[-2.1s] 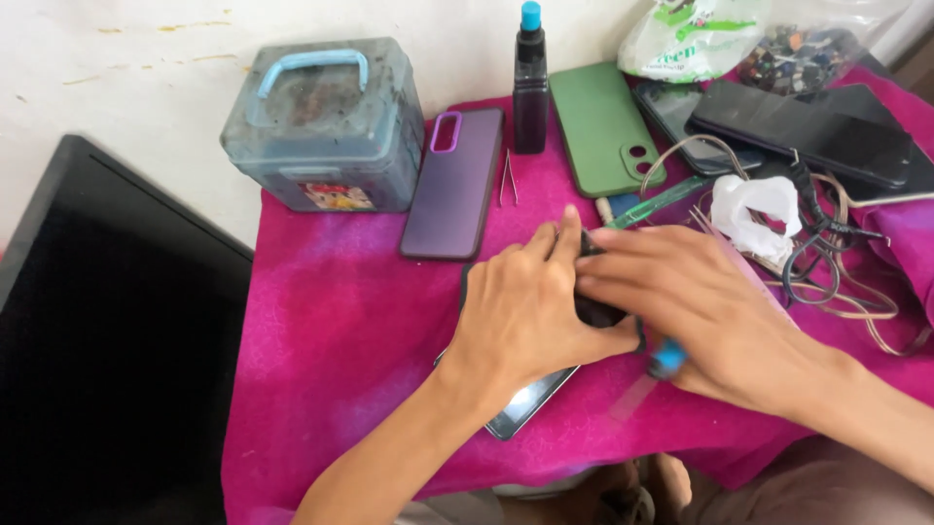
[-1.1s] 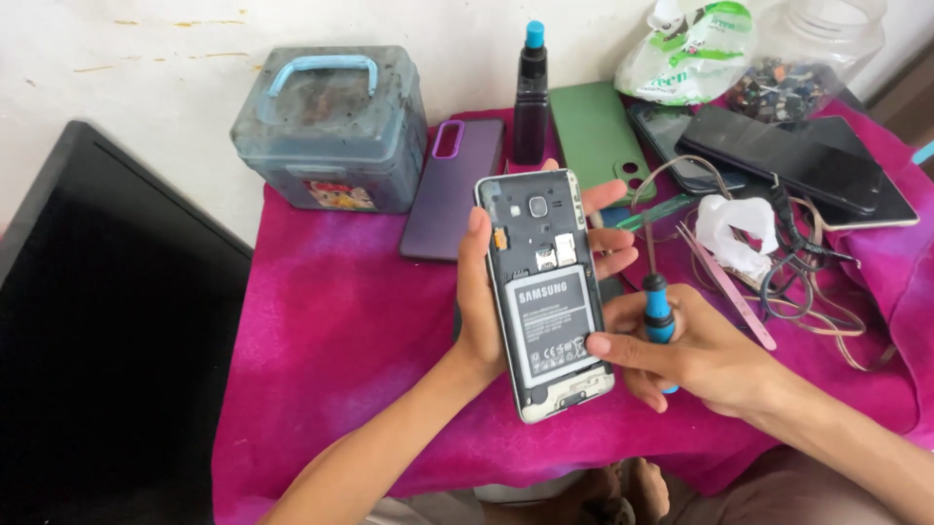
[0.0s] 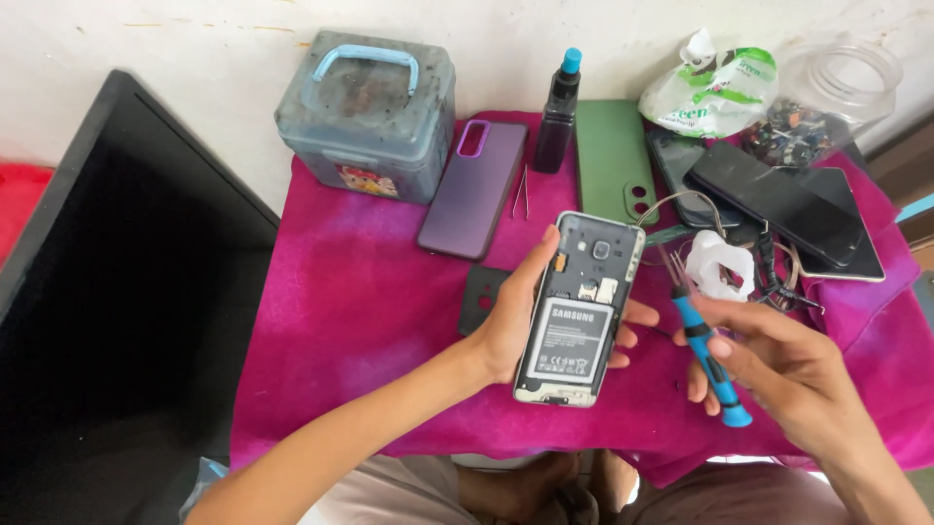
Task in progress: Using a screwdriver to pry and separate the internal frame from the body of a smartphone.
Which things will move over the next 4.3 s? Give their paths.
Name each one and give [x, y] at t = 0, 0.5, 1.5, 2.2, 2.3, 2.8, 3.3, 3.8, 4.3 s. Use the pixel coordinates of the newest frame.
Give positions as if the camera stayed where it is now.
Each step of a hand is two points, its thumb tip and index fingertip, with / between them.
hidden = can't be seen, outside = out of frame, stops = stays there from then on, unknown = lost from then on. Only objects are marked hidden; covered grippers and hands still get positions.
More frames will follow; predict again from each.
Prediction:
Samsung smartphone with exposed battery: [579, 309] [624, 370] [597, 372] [599, 372] [600, 372] [599, 371] [598, 371] [604, 375] [604, 384]
blue and black screwdriver: [698, 338] [798, 360] [705, 375] [703, 387] [702, 386] [689, 409] [693, 366] [717, 362] [720, 377]
left hand: [549, 228]/[643, 292] [622, 279]/[687, 369] [586, 292]/[646, 391] [590, 292]/[651, 385] [590, 292]/[653, 387] [595, 291]/[647, 388] [601, 288]/[643, 387] [602, 295]/[644, 383] [596, 300]/[641, 395]
right hand: [718, 352]/[707, 290] [764, 383]/[754, 334] [678, 382]/[670, 360] [667, 391]/[661, 374] [667, 390]/[661, 373] [644, 404]/[637, 372] [677, 379]/[630, 363] [694, 379]/[680, 367] [675, 379]/[657, 386]

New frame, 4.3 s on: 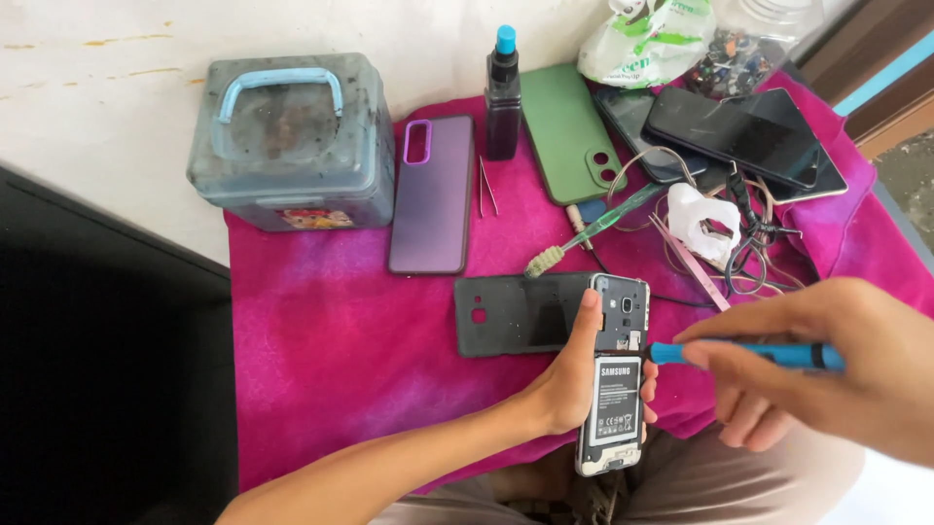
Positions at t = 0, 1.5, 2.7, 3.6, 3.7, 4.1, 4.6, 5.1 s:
blue and black screwdriver: [737, 354] [721, 391] [720, 387] [720, 375] [724, 368] [732, 368] [731, 369] [724, 372]
left hand: [585, 291]/[652, 375] [583, 289]/[659, 361] [572, 286]/[656, 357] [577, 284]/[653, 362] [578, 286]/[655, 357] stops
right hand: [692, 366]/[675, 375] [679, 455]/[652, 321] [697, 422]/[650, 344] [685, 410]/[662, 334] [681, 400]/[662, 313] [685, 391]/[667, 314] [694, 393]/[666, 333] [686, 390]/[673, 355]

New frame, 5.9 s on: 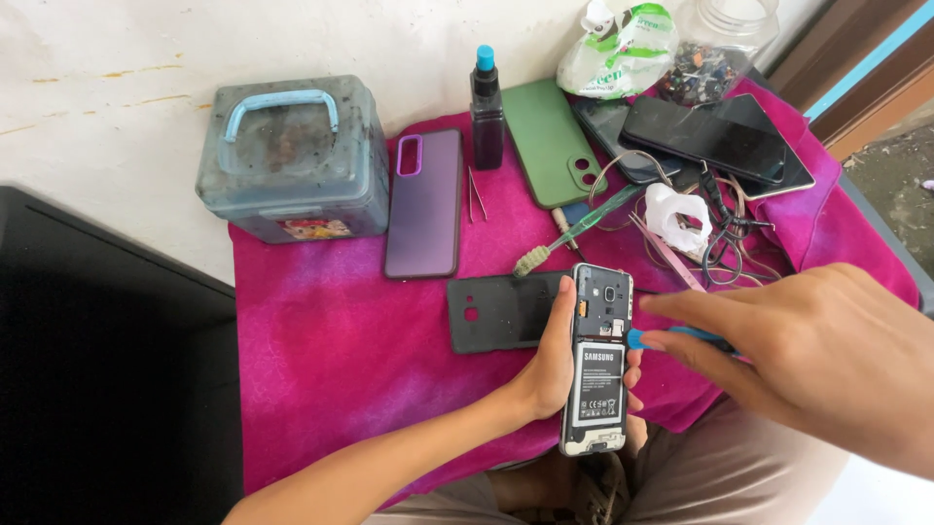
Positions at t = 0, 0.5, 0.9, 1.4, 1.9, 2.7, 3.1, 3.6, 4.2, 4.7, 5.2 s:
Samsung smartphone with exposed battery: [598, 359] [599, 360] [600, 360] [581, 313] [567, 287] [556, 282] [555, 275] [552, 277] [558, 287] stops
blue and black screwdriver: [692, 337] [695, 342] [713, 346] [764, 313] [692, 318] [653, 344] [726, 269] [684, 310] [682, 324] stops
left hand: [563, 279]/[642, 335] [566, 278]/[639, 345] [566, 278]/[638, 347] [573, 234]/[617, 279] [570, 350]/[536, 209] [555, 346]/[528, 213] [568, 315]/[569, 213] [556, 324]/[586, 211] [565, 334]/[590, 213] [569, 337]/[592, 215] [571, 338]/[592, 218]
right hand: [649, 367]/[650, 311] [673, 358]/[657, 326] [693, 356]/[676, 337] [753, 344]/[748, 291] [699, 352]/[698, 313] [642, 369]/[623, 336] [714, 302]/[705, 260] [684, 329]/[681, 299] [680, 336]/[680, 309] [685, 339]/[682, 313] [687, 341]/[684, 315]

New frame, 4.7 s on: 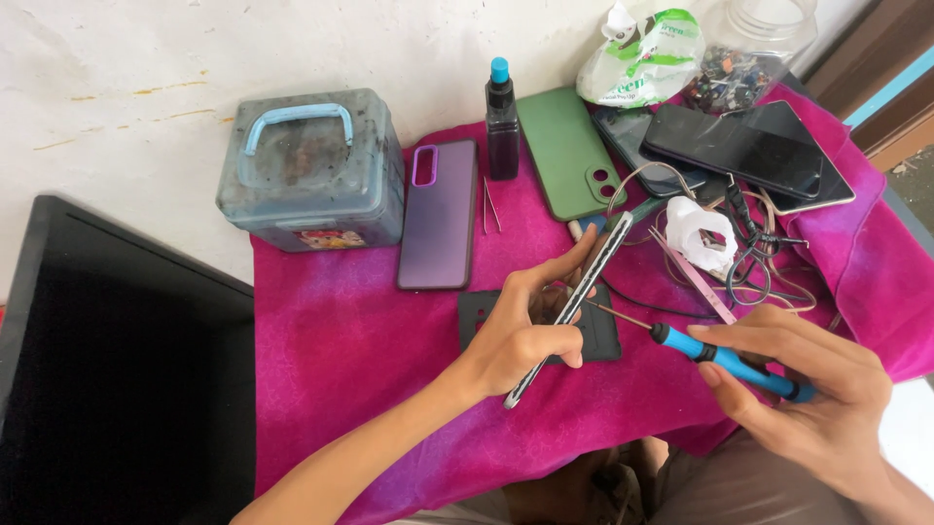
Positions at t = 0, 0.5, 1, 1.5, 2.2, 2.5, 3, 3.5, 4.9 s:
Samsung smartphone with exposed battery: [569, 309] [569, 310] [574, 309] [580, 312] [583, 315] [584, 315] [586, 318] stops
blue and black screwdriver: [700, 350] [701, 352] [701, 354] [702, 355] [708, 356] [714, 354] [712, 361] [715, 364] [715, 369]
left hand: [576, 356]/[605, 229] [579, 357]/[605, 232] [583, 357]/[610, 232] [588, 362]/[605, 234] [593, 366]/[606, 237] stops
right hand: [700, 363]/[698, 335] [703, 365]/[700, 337] [715, 367]/[690, 327] [696, 379]/[713, 333] [690, 366]/[697, 347] [687, 366]/[708, 346] [684, 371]/[701, 351] [687, 372]/[724, 359] [679, 387]/[692, 350]

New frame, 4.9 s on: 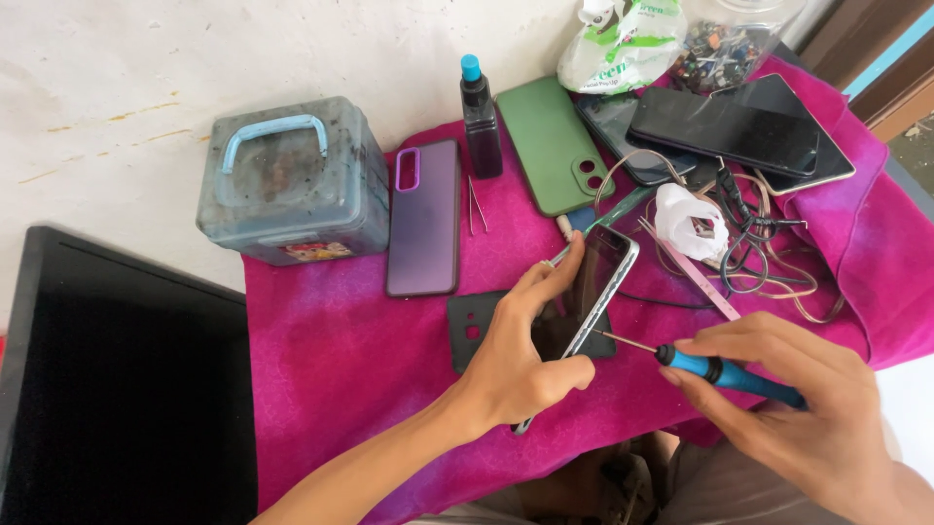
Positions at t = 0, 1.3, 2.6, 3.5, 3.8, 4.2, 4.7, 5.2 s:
Samsung smartphone with exposed battery: [574, 321] [573, 320] [575, 318] [568, 300] [566, 306] [553, 299] [574, 342] [595, 371]
blue and black screwdriver: [703, 366] [701, 367] [718, 364] [598, 366] [605, 392] [717, 321] [722, 315] [767, 355]
left hand: [583, 369]/[589, 229] [585, 368]/[588, 229] [587, 366]/[581, 227] [569, 367]/[555, 233] [563, 370]/[555, 238] [562, 338]/[556, 230] [575, 319]/[635, 330] [574, 329]/[645, 365]
right hand: [668, 386]/[679, 347] [674, 379]/[679, 349] [691, 379]/[700, 345] [621, 392]/[608, 359] [606, 397]/[585, 354] [721, 309]/[688, 320] [789, 328]/[717, 278] [775, 380]/[761, 356]

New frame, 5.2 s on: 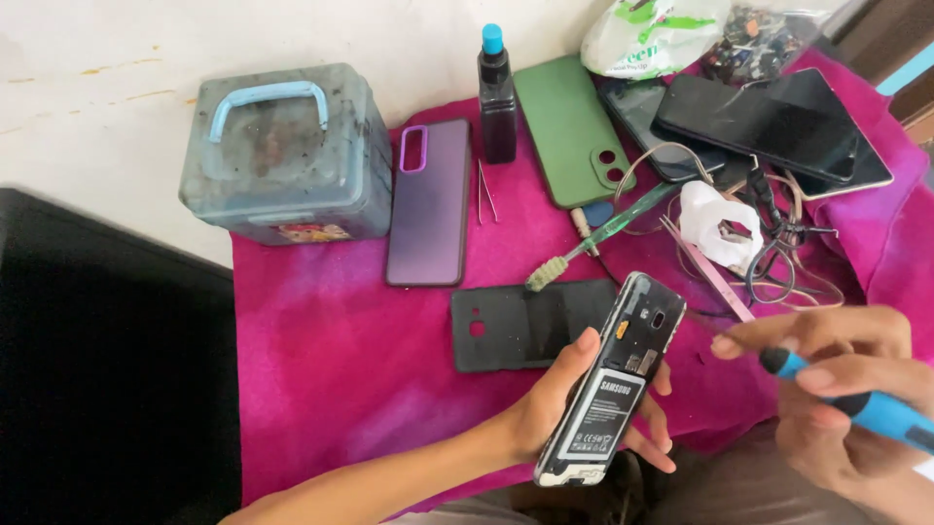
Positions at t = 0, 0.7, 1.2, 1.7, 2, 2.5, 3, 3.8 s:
Samsung smartphone with exposed battery: [613, 379] [612, 383] [614, 384] [605, 380] [609, 388] [612, 394] stops
blue and black screwdriver: [817, 381] [757, 418] [755, 423] [773, 425] [781, 445] [775, 446] [755, 447] [763, 450]
left hand: [593, 334]/[666, 376] [608, 343]/[668, 381] [610, 343]/[663, 383] [609, 339]/[642, 365] [627, 353]/[657, 301] [633, 362]/[655, 298] stops
right hand: [826, 410]/[808, 381] [747, 435]/[728, 405] [743, 441]/[721, 409] [819, 456]/[771, 422] [858, 467]/[767, 388] [818, 469]/[742, 423] [751, 455]/[742, 417] [740, 487]/[741, 386]

